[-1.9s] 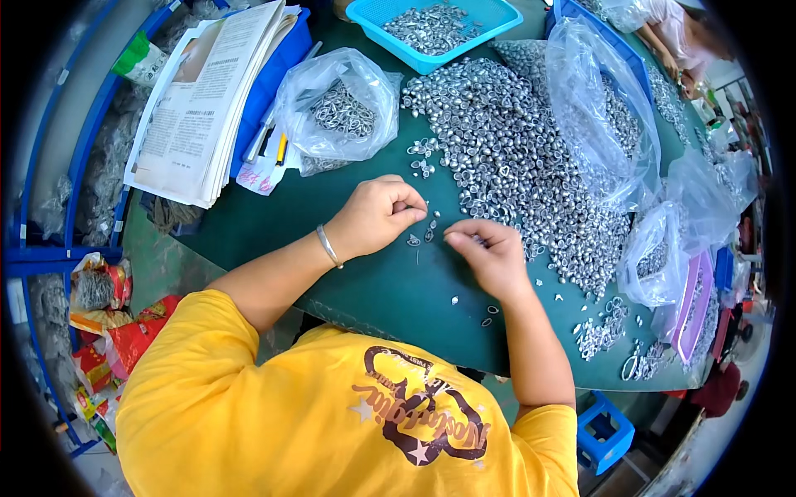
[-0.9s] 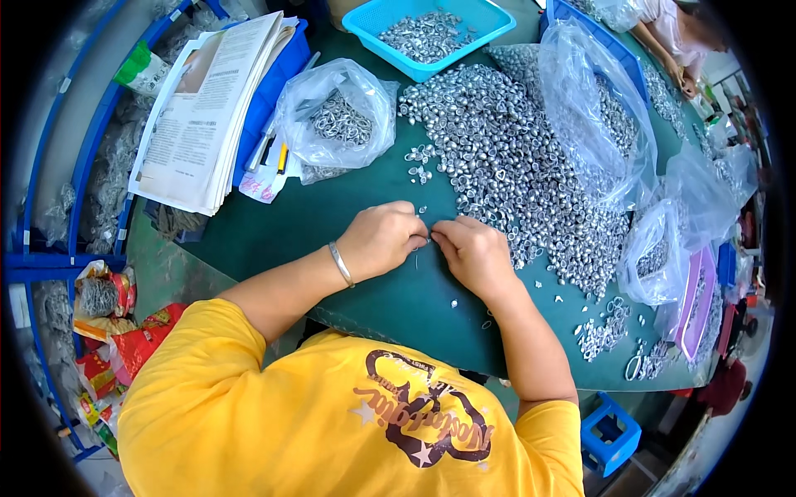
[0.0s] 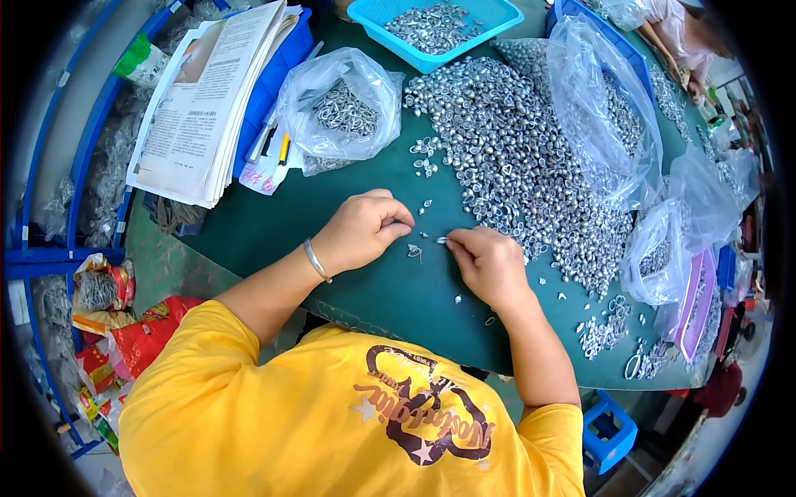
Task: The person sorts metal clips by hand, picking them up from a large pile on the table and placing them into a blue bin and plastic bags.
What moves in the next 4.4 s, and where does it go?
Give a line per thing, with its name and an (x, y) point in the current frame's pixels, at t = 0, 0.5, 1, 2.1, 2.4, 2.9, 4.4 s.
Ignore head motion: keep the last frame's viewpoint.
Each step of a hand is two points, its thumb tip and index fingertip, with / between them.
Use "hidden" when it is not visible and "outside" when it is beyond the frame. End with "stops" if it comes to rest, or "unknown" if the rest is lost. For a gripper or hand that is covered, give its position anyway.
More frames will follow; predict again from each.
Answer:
left hand: (405, 231)/(407, 223) (418, 237)/(418, 230) (400, 201)/(403, 198) (461, 203)/(487, 201) (517, 234)/(530, 198) (495, 233)/(515, 210) (427, 272)/(440, 255)
right hand: (454, 244)/(454, 240) (451, 229)/(450, 224) (464, 207)/(456, 211) (464, 222)/(475, 200) (522, 217)/(519, 182) (661, 259)/(644, 261) (456, 283)/(457, 276)

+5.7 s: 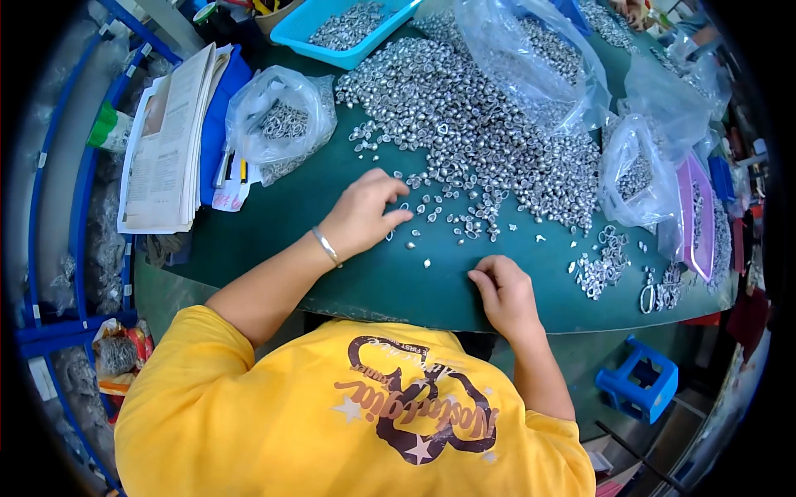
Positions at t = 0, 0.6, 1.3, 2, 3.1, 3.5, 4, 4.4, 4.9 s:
small bunch of silver metal rings: hidden hidden hidden hidden (387, 205) (396, 205) (409, 206) (419, 206) (427, 222)
left hand: (403, 210)/(402, 196) (388, 236)/(384, 220) (417, 217)/(418, 216) (469, 209)/(467, 205) (412, 211)/(407, 209) (420, 184)/(418, 181) (428, 182)/(427, 181) (429, 180)/(437, 185) (427, 187)/(445, 192)
right hand: (476, 273)/(482, 270) (497, 235)/(496, 233) (511, 198)/(510, 193) (538, 189)/(535, 185) (461, 179)/(460, 175) (460, 175)/(461, 173) (469, 187)/(466, 183) (453, 192)/(449, 191) (435, 198)/(428, 193)

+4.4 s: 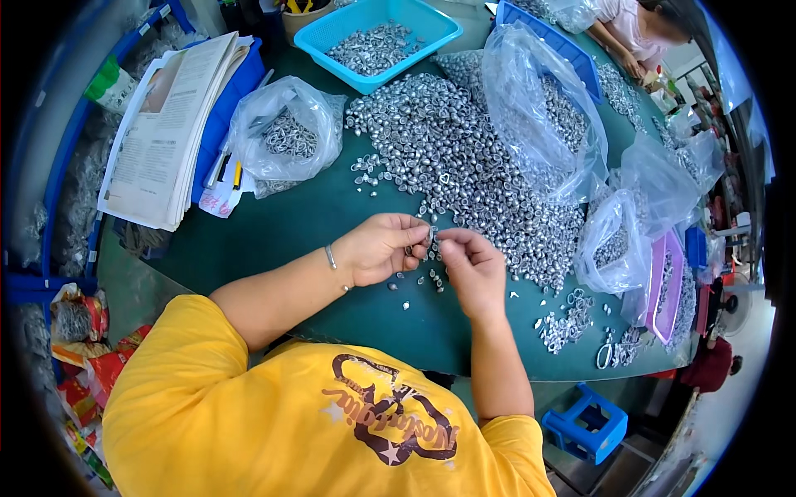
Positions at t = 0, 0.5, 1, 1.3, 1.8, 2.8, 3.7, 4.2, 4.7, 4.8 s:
small bunch of silver metal rings: (409, 250) (415, 267) hidden hidden hidden hidden hidden hidden hidden hidden
left hand: (423, 226)/(430, 232) (419, 231)/(436, 239) (280, 105)/(284, 97) (381, 186)/(387, 178) (426, 278)/(430, 271) (371, 253)/(378, 244) (403, 297)/(405, 284) (411, 281)/(416, 276) (410, 276)/(414, 274) (429, 280)/(435, 279)
right hand: (444, 242)/(440, 240) (428, 247)/(423, 242) (481, 259)/(481, 253) (454, 255)/(452, 251) (444, 280)/(440, 273) (408, 293)/(404, 282) (417, 310)/(416, 302) (496, 297)/(489, 282) (502, 304)/(504, 294) (506, 304)/(508, 295)

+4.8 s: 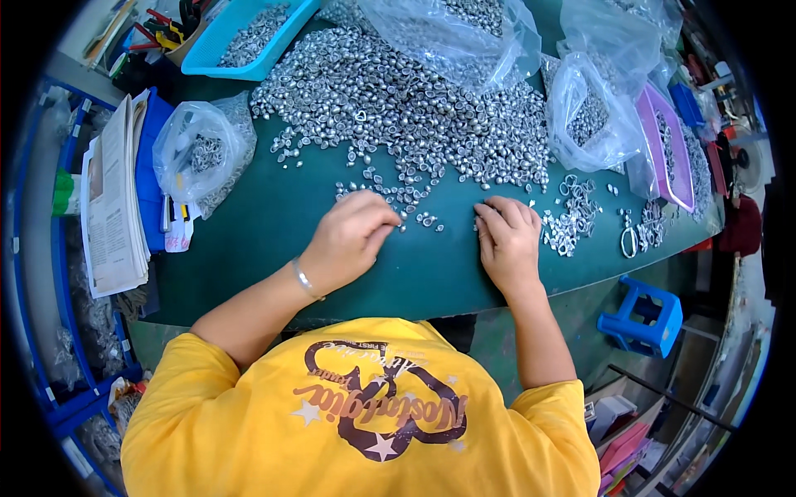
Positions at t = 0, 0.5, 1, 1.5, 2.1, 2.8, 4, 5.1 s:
left hand: (387, 226)/(392, 221) (382, 219)/(385, 214) (380, 222)/(387, 218) (381, 257)/(384, 249) (374, 235)/(385, 227) (387, 203)/(388, 199) (402, 202)/(401, 195) (404, 188)/(406, 178)
right hand: (487, 220)/(485, 209) (440, 228)/(437, 219) (447, 226)/(444, 221) (419, 213)/(414, 208) (412, 216)/(411, 209) (404, 226)/(407, 220) (442, 178)/(438, 180) (429, 166)/(426, 164)

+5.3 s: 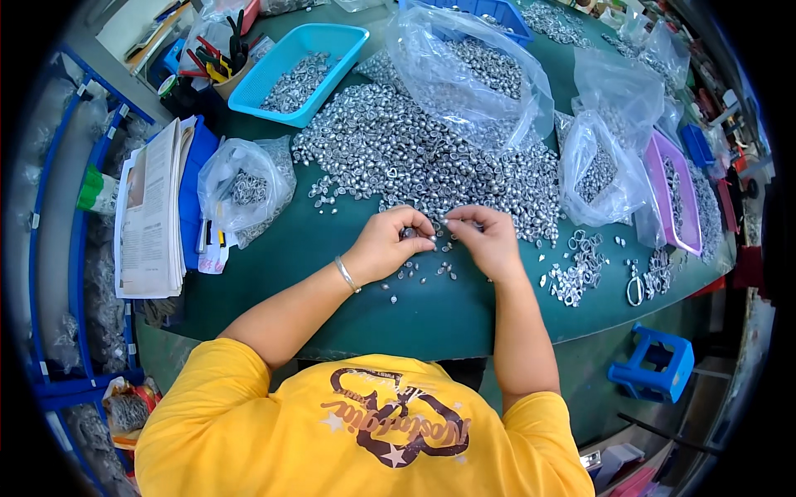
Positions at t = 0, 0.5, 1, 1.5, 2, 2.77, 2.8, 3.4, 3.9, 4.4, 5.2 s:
handful of silver metal clips: (409, 232) (389, 215) hidden hidden hidden hidden hidden hidden (392, 210) (383, 211) hidden
handful of silver metal clips: hidden hidden hidden (470, 220) (492, 231) hidden hidden hidden hidden (485, 218) (471, 217)
left hand: (430, 246)/(430, 235) (404, 218)/(408, 208) (424, 216)/(426, 209) (413, 209)/(412, 206) (423, 217)/(421, 213) (420, 202)/(418, 197) (420, 205)/(419, 200) (420, 209)/(421, 206) (402, 188)/(407, 187) (374, 212)/(378, 202) (386, 236)/(384, 229)
right hand: (456, 221)/(452, 219) (441, 230)/(444, 225) (441, 220)/(441, 216) (475, 220)/(470, 214) (471, 225)/(473, 223) (459, 228)/(463, 224) (459, 228)/(463, 224) (448, 210)/(450, 207) (427, 221)/(429, 222) (485, 182)/(480, 195) (406, 226)/(409, 223)

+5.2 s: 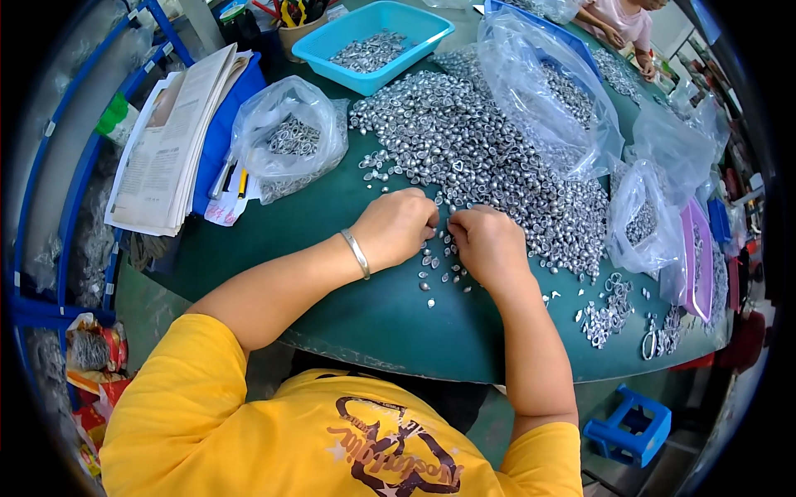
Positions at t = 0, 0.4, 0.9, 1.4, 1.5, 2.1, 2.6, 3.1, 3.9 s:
handful of silver metal clips: hidden hidden hidden hidden (406, 208) hidden hidden (399, 212) (384, 216)
handful of silver metal clips: (535, 229) (530, 226) (520, 229) (512, 231) (511, 231) hidden hidden hidden hidden
left hand: (429, 232)/(429, 224) (431, 239)/(436, 230) (433, 240)/(436, 231) (443, 227)/(439, 224) (439, 217)/(435, 217) (429, 265)/(436, 257) (423, 237)/(426, 230) (431, 224)/(431, 222) (407, 180)/(415, 190)
right hand: (455, 226)/(457, 224) (533, 205)/(524, 201) (465, 235)/(466, 231) (495, 213)/(490, 215) (481, 222)/(478, 223) (461, 261)/(460, 257) (454, 257)/(454, 252) (451, 264)/(456, 258) (441, 259)/(438, 250)

